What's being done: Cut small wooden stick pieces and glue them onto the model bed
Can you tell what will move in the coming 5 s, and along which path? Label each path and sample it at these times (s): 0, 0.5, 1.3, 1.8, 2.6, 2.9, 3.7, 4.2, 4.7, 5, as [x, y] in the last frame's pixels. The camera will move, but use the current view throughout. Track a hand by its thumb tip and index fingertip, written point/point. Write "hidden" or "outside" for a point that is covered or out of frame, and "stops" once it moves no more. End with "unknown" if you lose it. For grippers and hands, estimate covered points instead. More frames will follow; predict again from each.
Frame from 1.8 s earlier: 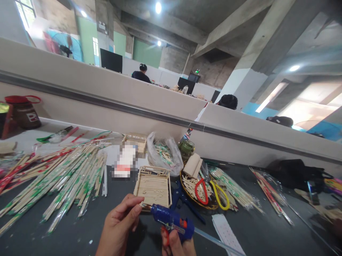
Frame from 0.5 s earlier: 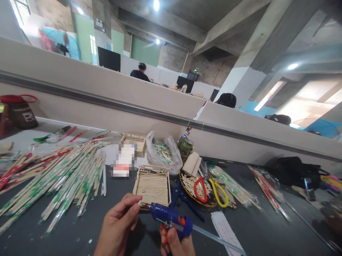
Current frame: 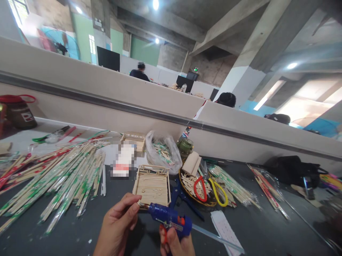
blue hot glue gun: hidden [179, 214] [193, 207] [191, 205] [192, 204] [190, 204] [184, 209] [184, 211] stops
small cluster of wooden stick pieces: [140, 202] [141, 202] hidden hidden hidden [158, 200] [162, 213] [163, 216] stops
left hand: [139, 204]/[139, 198] [141, 204]/[142, 198] [157, 195]/[159, 196] [158, 194]/[156, 199] [158, 195]/[158, 199] [159, 202]/[157, 201] [161, 215]/[163, 211] [161, 218]/[166, 214] [161, 220]/[165, 215] [162, 219]/[166, 218]

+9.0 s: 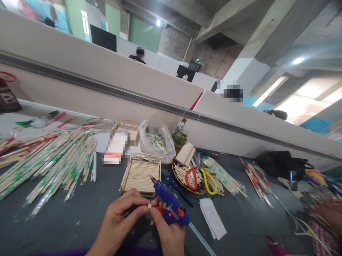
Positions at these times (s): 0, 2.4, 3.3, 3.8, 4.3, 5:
blue hot glue gun: [170, 204] hidden hidden [160, 208] [161, 207] [166, 203]
small cluster of wooden stick pieces: [150, 206] [129, 187] stops
left hand: [148, 205]/[152, 206] [127, 188]/[130, 185] stops

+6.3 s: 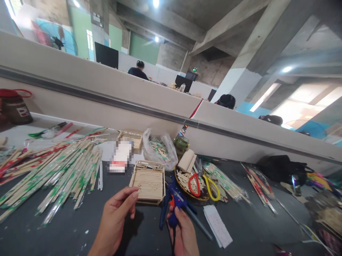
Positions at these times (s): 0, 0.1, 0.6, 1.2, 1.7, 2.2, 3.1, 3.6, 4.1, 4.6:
small cluster of wooden stick pieces: [138, 190] [138, 189] [137, 188] [135, 188] [138, 191] [141, 194] [142, 195] [142, 195] [132, 188] [131, 187]
left hand: [137, 192]/[138, 189] [137, 192]/[138, 190] [135, 190]/[137, 188] [134, 190]/[135, 188] [136, 195]/[136, 191] [139, 198]/[141, 193] [141, 199]/[143, 195] [141, 198]/[143, 195] [132, 189]/[132, 187] [130, 188]/[130, 186]
right hand: [176, 207]/[174, 204] [176, 206]/[173, 202] [181, 213]/[185, 203] [150, 188]/[149, 191] [148, 189]/[145, 196] [148, 192]/[145, 201] [148, 194]/[145, 203] [148, 194]/[143, 201] [158, 188]/[155, 191] [153, 185]/[151, 188]

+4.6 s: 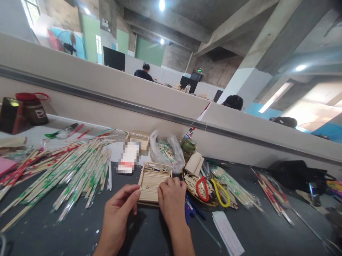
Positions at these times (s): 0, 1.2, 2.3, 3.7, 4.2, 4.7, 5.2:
small cluster of wooden stick pieces: [141, 189] [151, 197] [151, 198] [152, 198] [152, 198] [152, 198] [152, 203]
left hand: [140, 191]/[140, 188] [149, 201]/[153, 199] [151, 195]/[151, 199] [152, 197]/[154, 199] [153, 199]/[154, 204] [153, 198]/[155, 200] [153, 201]/[151, 209]
right hand: [161, 187]/[160, 190] [155, 200]/[153, 199] [152, 202]/[150, 198] [153, 202]/[152, 201] [153, 203]/[150, 197] [154, 202]/[151, 199] [156, 200]/[152, 203]

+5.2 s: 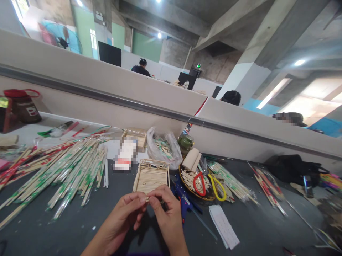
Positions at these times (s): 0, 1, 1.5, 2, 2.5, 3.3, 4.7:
left hand: [148, 198]/[146, 206] [148, 197]/[148, 196] [148, 198]/[148, 197] [148, 197]/[149, 197] [148, 198]/[149, 197] [148, 196]/[145, 206] [145, 192]/[145, 198]
right hand: [151, 197]/[147, 199] [150, 194]/[150, 199] [151, 195]/[149, 201] [151, 194]/[150, 199] [151, 194]/[150, 200] [152, 195]/[148, 198] [187, 207]/[185, 214]

